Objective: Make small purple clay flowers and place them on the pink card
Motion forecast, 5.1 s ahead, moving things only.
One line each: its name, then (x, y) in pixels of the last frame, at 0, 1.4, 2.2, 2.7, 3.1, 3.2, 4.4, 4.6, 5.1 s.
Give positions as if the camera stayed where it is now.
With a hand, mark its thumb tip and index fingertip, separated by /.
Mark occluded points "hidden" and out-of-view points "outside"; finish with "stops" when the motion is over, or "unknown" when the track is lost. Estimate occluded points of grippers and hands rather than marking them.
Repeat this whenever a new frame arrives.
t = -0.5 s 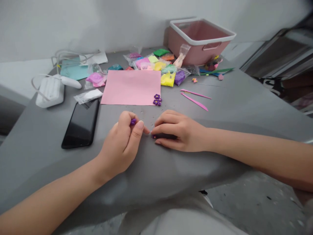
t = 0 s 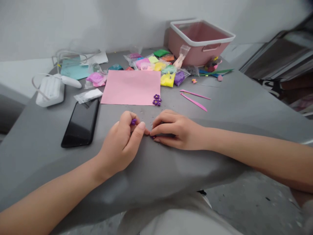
lump of purple clay: (134, 122) (142, 125) (138, 123) (155, 129) (157, 132) (157, 132) (158, 131) (151, 123) (139, 119)
left hand: (142, 124)/(138, 128) (151, 136)/(144, 130) (147, 126)/(143, 129) (158, 133)/(156, 118) (159, 135)/(156, 117) (159, 134)/(155, 117) (158, 133)/(158, 121) (153, 125)/(154, 121) (150, 118)/(149, 116)
right hand: (156, 139)/(150, 136) (166, 136)/(158, 139) (166, 133)/(158, 135) (162, 136)/(154, 130) (166, 134)/(159, 137) (166, 133)/(160, 136) (169, 131)/(165, 134) (177, 115)/(169, 121) (163, 129)/(159, 130)

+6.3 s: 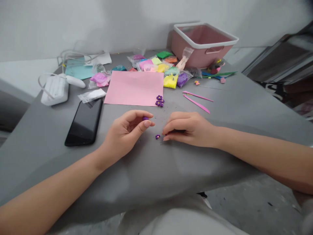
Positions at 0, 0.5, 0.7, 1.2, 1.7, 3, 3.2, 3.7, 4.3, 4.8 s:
left hand: (153, 120)/(151, 118) (152, 123)/(150, 119) (152, 122)/(150, 119) (150, 119)/(149, 121) (148, 122)/(147, 125) (148, 122)/(147, 127) (147, 121)/(146, 129) (149, 123)/(147, 129) (150, 125)/(149, 131) (150, 124)/(149, 131)

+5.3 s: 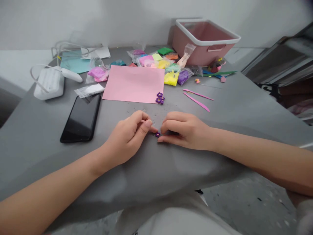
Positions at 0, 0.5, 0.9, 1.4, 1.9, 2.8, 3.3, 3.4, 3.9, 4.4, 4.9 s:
lump of purple clay: hidden (157, 127) (159, 128) (162, 129) (162, 132) (159, 128) (158, 126) (158, 126) (159, 127) stops
left hand: (151, 122)/(150, 128) (161, 130)/(157, 123) (165, 138)/(153, 128) (164, 132)/(151, 125) (164, 135)/(153, 128) (161, 121)/(152, 121) (162, 125)/(158, 124) (163, 129)/(160, 127) (164, 129)/(159, 126) (163, 128)/(159, 126) (164, 133)/(159, 126)
right hand: (160, 141)/(164, 136) (166, 135)/(159, 128) (173, 136)/(166, 139) (170, 133)/(167, 129) (168, 136)/(164, 135) (170, 131)/(172, 131) (170, 135)/(168, 132) (170, 134)/(167, 132) (175, 133)/(174, 135) (171, 131)/(171, 133) (168, 132)/(166, 132)

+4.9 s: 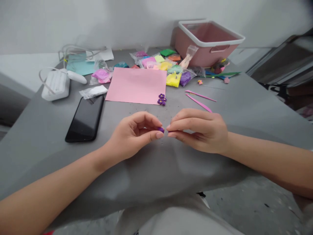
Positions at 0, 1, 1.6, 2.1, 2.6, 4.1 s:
lump of purple clay: (161, 130) (164, 138) (165, 137) (165, 138) (161, 129) (149, 119)
left hand: (165, 134)/(160, 127) (166, 141)/(160, 129) (167, 141)/(161, 129) (167, 142)/(162, 131) (164, 133)/(171, 127) (154, 113)/(152, 119)
right hand: (169, 133)/(167, 133) (174, 136)/(167, 139) (174, 138)/(169, 138) (174, 139)/(165, 139) (177, 127)/(172, 126) (174, 131)/(170, 130)

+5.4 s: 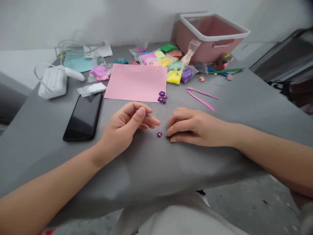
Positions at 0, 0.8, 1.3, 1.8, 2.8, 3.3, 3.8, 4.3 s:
small purple clay flower: (159, 134) (159, 134) (159, 134) (159, 135) (159, 134) (159, 135) (161, 137) (171, 132)
lump of purple clay: (147, 114) (146, 114) (147, 114) (147, 115) (147, 115) (142, 113) (138, 111) hidden
left hand: (148, 108)/(150, 115) (147, 107)/(150, 114) (147, 106)/(150, 114) (149, 107)/(151, 115) (150, 107)/(152, 116) (147, 106)/(149, 110) (151, 110)/(149, 112) (153, 120)/(157, 118)
right hand: (172, 141)/(167, 139) (172, 136)/(169, 136) (168, 137)/(163, 138) (164, 137)/(161, 138) (162, 135)/(156, 132) (162, 139)/(155, 133) (164, 138)/(162, 137) (174, 135)/(171, 137)

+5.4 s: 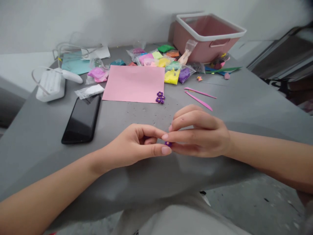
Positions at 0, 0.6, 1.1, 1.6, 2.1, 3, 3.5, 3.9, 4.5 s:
small purple clay flower: (168, 144) hidden hidden (171, 128) (172, 105) (159, 93) (154, 122) stops
left hand: (172, 152)/(168, 149) (171, 150)/(171, 149) (173, 150)/(173, 142) (150, 109)/(162, 121) (145, 120)/(152, 115) (152, 121)/(140, 100) (155, 131)/(148, 113) (156, 133)/(154, 120) (157, 135)/(151, 110)
right hand: (171, 146)/(164, 145) (174, 148)/(168, 146) (171, 148)/(167, 145) (167, 135)/(166, 130) (171, 101)/(169, 108) (193, 86)/(148, 97) (196, 124)/(139, 122) (201, 123)/(138, 123) (204, 121)/(143, 118)

